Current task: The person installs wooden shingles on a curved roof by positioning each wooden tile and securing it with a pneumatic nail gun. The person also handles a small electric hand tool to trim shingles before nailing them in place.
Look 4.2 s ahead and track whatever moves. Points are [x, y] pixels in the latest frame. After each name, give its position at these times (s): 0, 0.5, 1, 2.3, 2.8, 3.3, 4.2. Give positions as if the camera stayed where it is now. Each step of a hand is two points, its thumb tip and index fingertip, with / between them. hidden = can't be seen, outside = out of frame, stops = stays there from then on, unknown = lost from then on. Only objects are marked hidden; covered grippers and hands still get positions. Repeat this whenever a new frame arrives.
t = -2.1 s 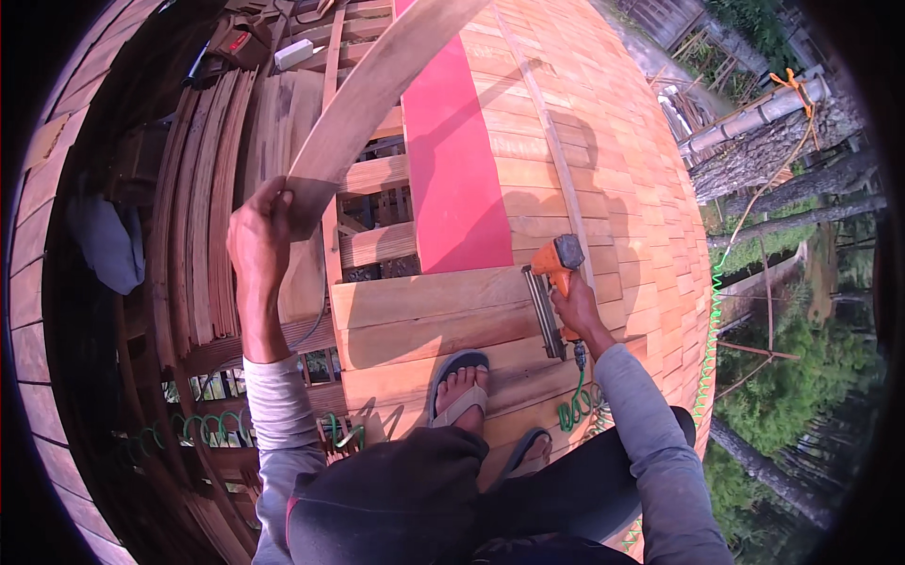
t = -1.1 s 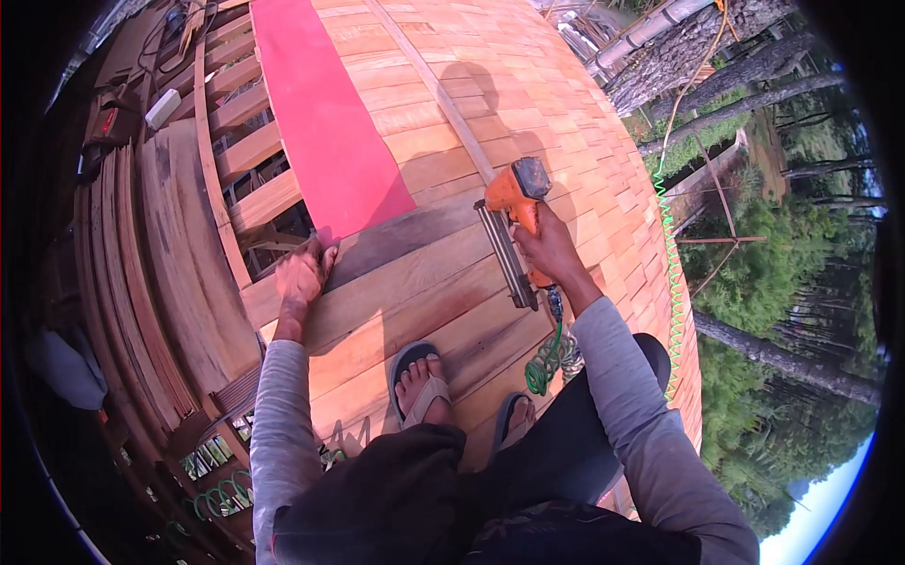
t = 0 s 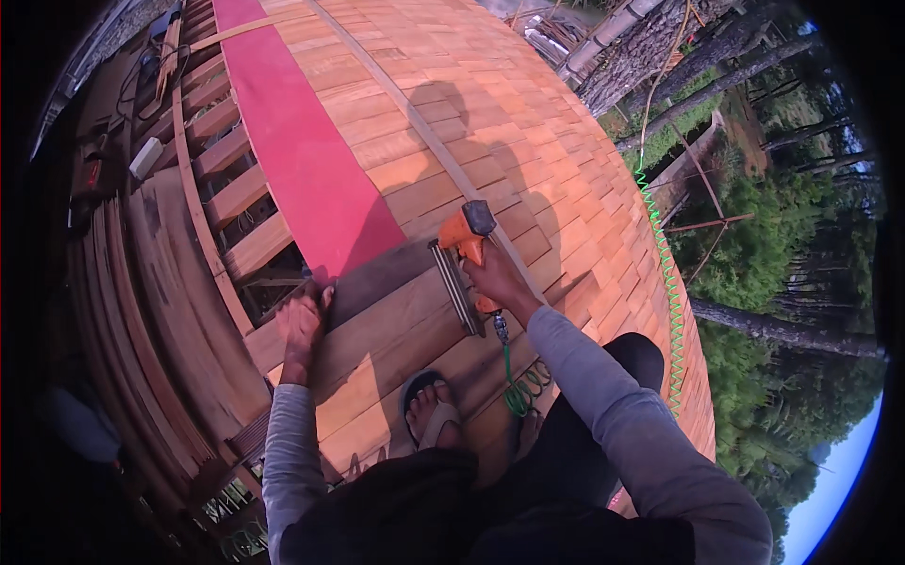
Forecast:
orange pneumatic nail gun: [465, 244] [453, 238] [450, 236] [269, 320] [267, 341] [325, 353] [575, 234]
black power cord: hidden hidden hidden [280, 392] [233, 384] [241, 359] [241, 407]
left hand: [333, 290]/[319, 285] [333, 296]/[318, 295] [333, 294]/[318, 291] [282, 401]/[269, 396] [226, 408]/[222, 412] [252, 385]/[237, 394] [420, 388]/[386, 353]
right hand: [467, 263]/[473, 245] [449, 258]/[453, 242] [447, 256]/[452, 239] [296, 339]/[279, 311] [295, 359]/[276, 333] [364, 363]/[342, 340] [585, 265]/[593, 235]

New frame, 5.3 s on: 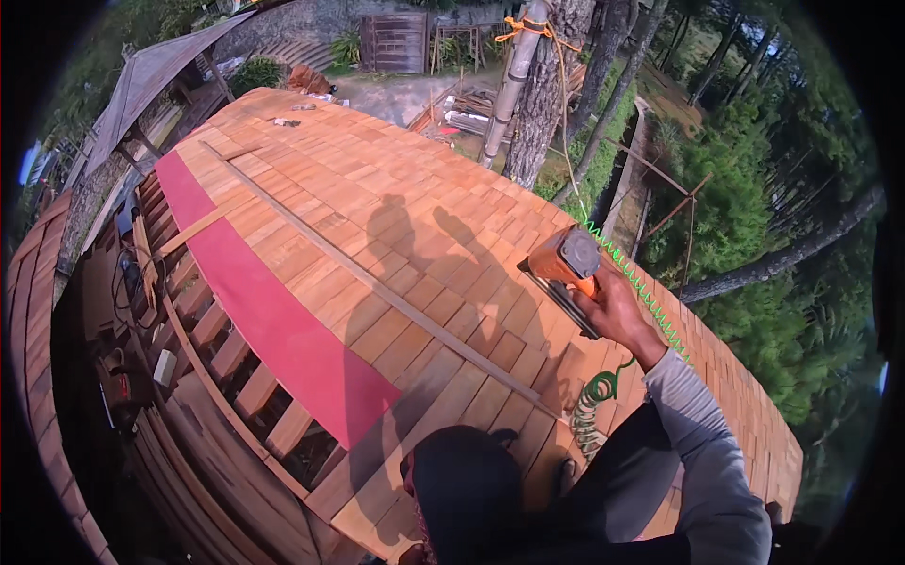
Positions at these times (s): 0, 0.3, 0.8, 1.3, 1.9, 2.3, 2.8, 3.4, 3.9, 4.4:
orange pneumatic nail gun: [567, 266] [565, 228] [515, 252] [489, 288] [512, 293] [519, 327] [532, 333] [504, 329] [548, 320] [513, 351]
left hand: [424, 534]/[424, 527] outside outside outside outside outside [465, 561]/[460, 554] [444, 540]/[440, 534] [426, 546]/[425, 539] outside
right hand: [573, 294]/[573, 269] [575, 255]/[580, 242] [515, 274]/[519, 263] [496, 316]/[489, 294] [514, 325]/[506, 304] [532, 341]/[521, 324] [539, 350]/[529, 327] [519, 340]/[510, 320] [570, 338]/[564, 310] [540, 361]/[531, 336]

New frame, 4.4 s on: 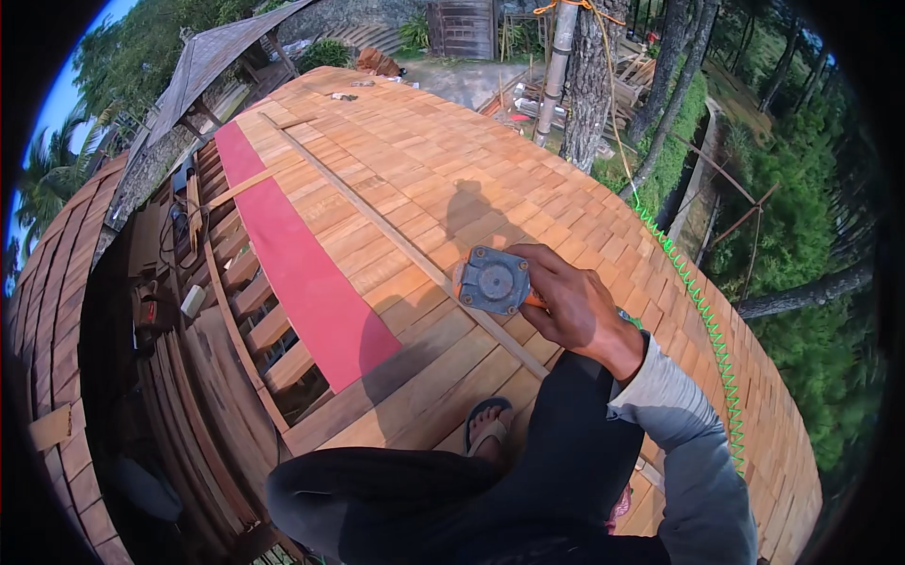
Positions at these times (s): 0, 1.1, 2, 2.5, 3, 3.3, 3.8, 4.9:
orange pneumatic nail gun: [495, 284] [584, 287] [649, 295] [638, 303] [625, 302] [620, 302] [501, 262] [424, 319]
light tan wooden shingle: hidden [208, 380] [349, 337] [341, 357] [351, 355] [348, 365] [356, 359] [364, 353]
left hand: [386, 547]/[390, 542] [237, 428]/[237, 424] [340, 332]/[333, 342] [331, 349]/[324, 360] [341, 350]/[334, 361] [340, 354]/[333, 363] [325, 370]/[317, 380] [327, 367]/[319, 378]
right hand: [527, 302]/[517, 268] [605, 308]/[594, 282] [671, 322]/[663, 293] [663, 324]/[650, 295] [649, 323]/[632, 293] [643, 323]/[624, 296] [525, 282]/[518, 258] [438, 333]/[437, 311]

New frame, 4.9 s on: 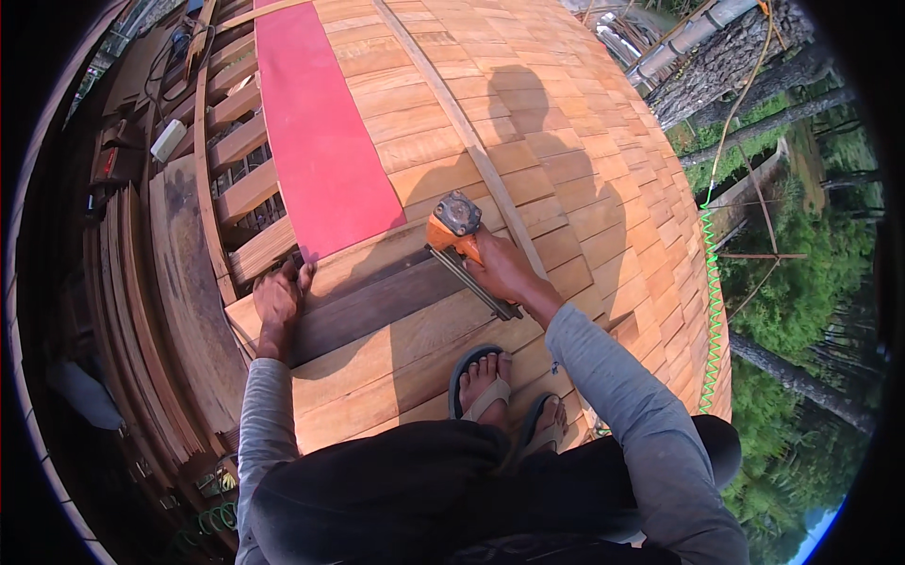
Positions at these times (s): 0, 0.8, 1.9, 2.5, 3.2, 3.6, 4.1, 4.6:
orange pneumatic nail gun: [455, 236] [425, 212] [227, 281] [243, 288] [226, 300] [336, 268] [348, 259] [480, 137]
tan wooden shingle with dark speckles: [191, 290] [191, 290] [191, 290] [191, 290] [191, 290] [181, 280] [185, 281] [252, 176]
left hand: [308, 264]/[294, 274] [300, 269]/[284, 261] [256, 345]/[219, 319] [239, 338]/[218, 323] [244, 334]/[216, 323] [239, 328]/[216, 324] [173, 332]/[167, 335] [225, 205]/[221, 217]
right hand: [468, 260]/[474, 230] [445, 237]/[448, 216] [254, 300]/[245, 274] [268, 306]/[251, 276] [270, 304]/[253, 282] [430, 264]/[410, 229] [460, 269]/[429, 228] [522, 181]/[516, 136]

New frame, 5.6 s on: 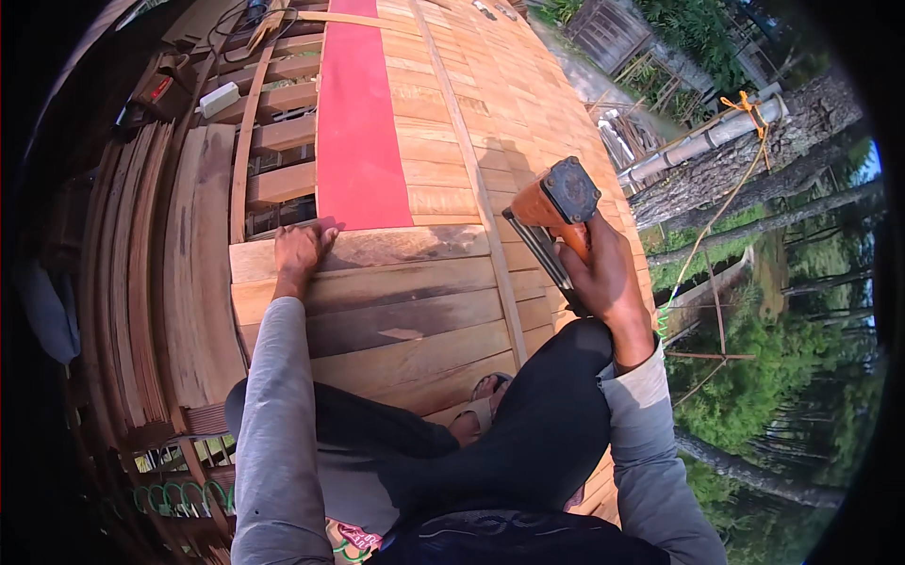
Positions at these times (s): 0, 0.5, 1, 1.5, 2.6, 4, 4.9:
orange pneumatic nail gun: [556, 212] [546, 199] [450, 239] [444, 235] [431, 214] [316, 187] [278, 229]
tan wooden shingle with dark speckles: [371, 247] [372, 246] [370, 249] [379, 251] [360, 250] [324, 250] [324, 250]
left hand: [337, 228]/[318, 232] [334, 229]/[315, 231] [330, 233]/[312, 237] [330, 238]/[314, 239] [338, 298]/[330, 251] [378, 350]/[359, 339] [163, 283]/[179, 294]
right hand: [564, 245]/[570, 216] [549, 231]/[557, 202] [458, 265]/[464, 239] [456, 269]/[458, 243] [441, 245]/[442, 223] [328, 219]/[325, 195] [292, 255]/[287, 234]

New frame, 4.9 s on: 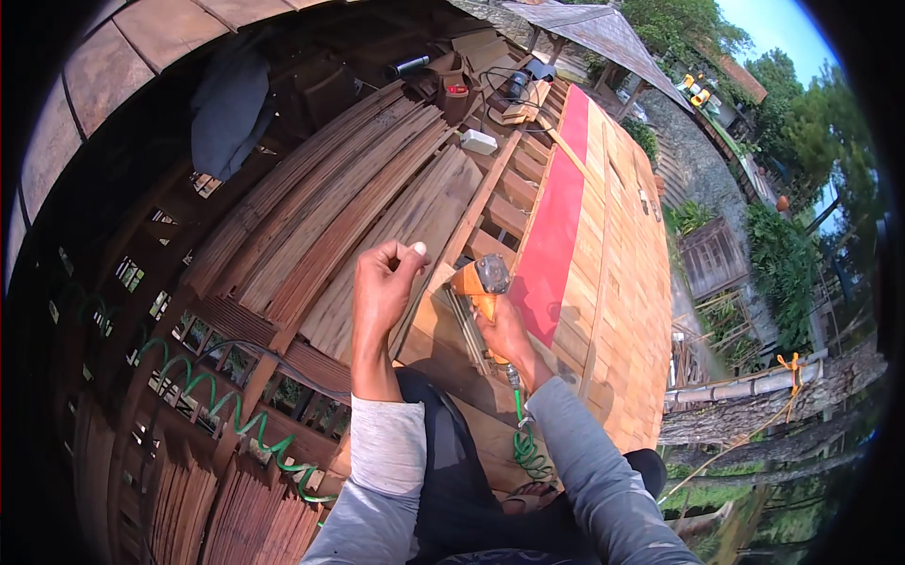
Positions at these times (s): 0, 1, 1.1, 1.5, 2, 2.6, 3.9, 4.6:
orange pneumatic nail gun: [481, 285] [634, 344] [633, 344] [637, 347] [660, 348] [617, 336] [627, 343] [659, 351]
brown wooden shingle: [403, 233] [388, 215] [390, 208] [415, 166] [524, 249] [489, 309] [504, 314] [513, 316]
left hand: [424, 252]/[419, 269] [379, 274]/[365, 261] [378, 274]/[365, 262] [377, 244]/[359, 234] [473, 269]/[450, 253] [456, 300]/[449, 287] [496, 285]/[477, 269] [502, 288]/[483, 273]
right hand: [478, 310]/[483, 293] [624, 384]/[641, 363] [623, 385]/[641, 364] [623, 391]/[639, 370] [644, 382]/[661, 367] [606, 374]/[624, 354] [623, 366]/[637, 351] [650, 368]/[659, 359]

